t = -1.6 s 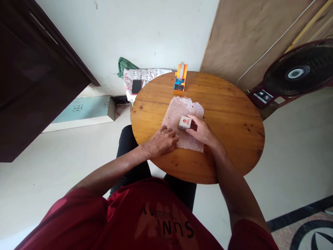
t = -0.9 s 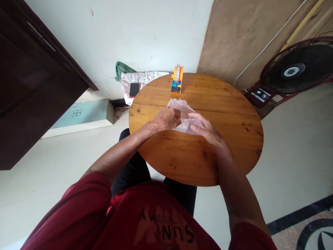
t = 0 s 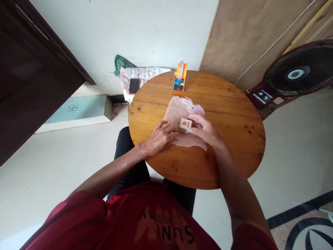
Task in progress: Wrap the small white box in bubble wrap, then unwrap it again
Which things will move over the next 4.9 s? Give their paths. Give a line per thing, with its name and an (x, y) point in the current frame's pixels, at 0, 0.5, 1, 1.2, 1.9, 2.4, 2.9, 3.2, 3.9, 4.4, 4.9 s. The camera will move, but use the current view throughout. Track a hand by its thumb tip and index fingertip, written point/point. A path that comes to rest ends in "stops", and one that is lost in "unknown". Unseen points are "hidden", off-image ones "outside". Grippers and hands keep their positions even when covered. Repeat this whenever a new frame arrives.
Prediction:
bubble wrap sheet: (184, 124) (183, 126) (184, 117) (186, 118) (186, 122) (185, 120) (184, 119) (180, 120) (181, 120) (184, 118) (189, 117)
left hand: (174, 139)/(176, 139) (175, 141)/(175, 141) (184, 121)/(181, 121) (186, 122)/(181, 121) (185, 126)/(181, 122) (184, 126)/(183, 121) (183, 125)/(182, 121) (166, 124)/(166, 122) (178, 126)/(170, 125) (178, 125)/(177, 125) (184, 124)/(183, 124)
right hand: (188, 128)/(187, 117) (186, 130)/(184, 119) (191, 126)/(191, 118) (193, 122)/(192, 123) (193, 125)/(194, 128) (196, 124)/(189, 124) (185, 129)/(183, 128) (184, 130)/(182, 129) (184, 130)/(182, 129) (184, 130)/(181, 127) (183, 130)/(183, 120)

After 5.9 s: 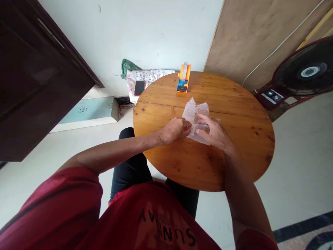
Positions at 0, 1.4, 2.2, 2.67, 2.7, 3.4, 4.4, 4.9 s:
bubble wrap sheet: (197, 123) (195, 121) (197, 120) (198, 120) (198, 120) (195, 117) stops
right hand: (198, 130)/(195, 116) (199, 131)/(198, 131) (200, 130)/(206, 126) (199, 124)/(210, 117) (199, 124)/(210, 116) (193, 120)/(204, 109) (193, 121)/(201, 110) (194, 122)/(200, 110)

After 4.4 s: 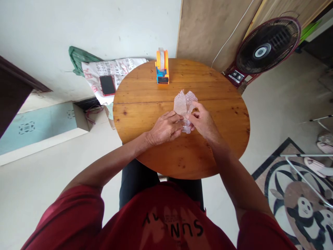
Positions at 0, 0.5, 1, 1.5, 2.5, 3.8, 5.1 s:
left hand: (181, 128)/(184, 126) (184, 131)/(185, 129) (182, 130)/(187, 128) (183, 132)/(183, 132) (179, 112)/(183, 113) (179, 111)/(180, 111) (183, 127)/(186, 122)
right hand: (186, 115)/(189, 102) (187, 116)/(189, 101) (190, 117)/(186, 100) (192, 120)/(195, 102) (187, 123)/(183, 123) (186, 123)/(182, 123) (194, 116)/(188, 116)

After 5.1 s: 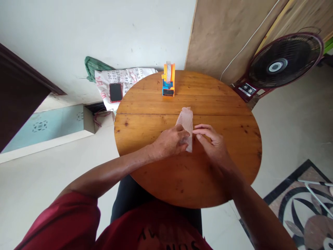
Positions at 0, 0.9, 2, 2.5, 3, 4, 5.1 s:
bubble wrap sheet: (186, 128) (186, 130) (187, 128) (186, 128) (187, 128) (185, 135) (183, 147)
left hand: (184, 145)/(188, 139) (185, 145)/(189, 139) (185, 145)/(188, 139) (185, 144)/(187, 140) (184, 144)/(188, 136) (184, 143)/(181, 125) (180, 142)/(185, 137)
right hand: (197, 135)/(191, 134) (186, 114)/(191, 120) (186, 114)/(189, 114) (184, 115)/(185, 116) (185, 118)/(185, 115) (187, 129)/(190, 129) (186, 149)/(179, 148)

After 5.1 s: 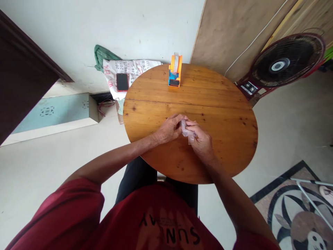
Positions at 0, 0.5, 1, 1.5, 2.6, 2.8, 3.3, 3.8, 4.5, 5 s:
bubble wrap sheet: (187, 131) (184, 132) (184, 133) (185, 131) (189, 121) (187, 119) stops
left hand: (184, 127)/(188, 123) (183, 128)/(186, 125) (178, 133)/(190, 125) (178, 132)/(190, 125) (193, 115)/(189, 116) (190, 112)/(186, 115) (187, 111)/(184, 114) (186, 111)/(183, 114) (188, 111)/(184, 115) (189, 119)/(186, 115)
right hand: (189, 132)/(183, 130) (189, 134)/(181, 131) (188, 141)/(180, 131) (190, 145)/(184, 132) (190, 124)/(190, 110) (189, 123)/(192, 108) (187, 124)/(188, 116) (187, 123)/(186, 114) (187, 121)/(189, 112) (188, 120)/(189, 111)

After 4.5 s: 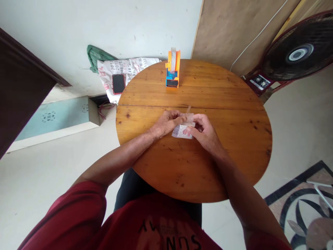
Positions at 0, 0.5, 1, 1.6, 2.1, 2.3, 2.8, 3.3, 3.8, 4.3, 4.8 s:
bubble wrap sheet: (184, 126) (185, 128) (185, 125) (185, 127) (185, 128) (185, 127) (185, 127) (188, 124) (189, 129) (190, 131) (187, 129)
left hand: (188, 118)/(183, 122) (188, 129)/(185, 123) (187, 127)/(185, 119) (187, 129)/(188, 118) (186, 132)/(189, 119) (186, 131)/(189, 116) (187, 129)/(189, 114) (190, 128)/(194, 121) (190, 137)/(195, 126) (192, 141)/(195, 129) (192, 133)/(192, 125)
right hand: (187, 129)/(190, 118) (187, 129)/(189, 117) (190, 129)/(195, 115) (189, 131)/(192, 125) (188, 133)/(192, 128) (188, 133)/(194, 118) (188, 130)/(196, 115) (194, 126)/(197, 114) (200, 123)/(203, 112) (204, 120)/(202, 123) (196, 126)/(192, 128)

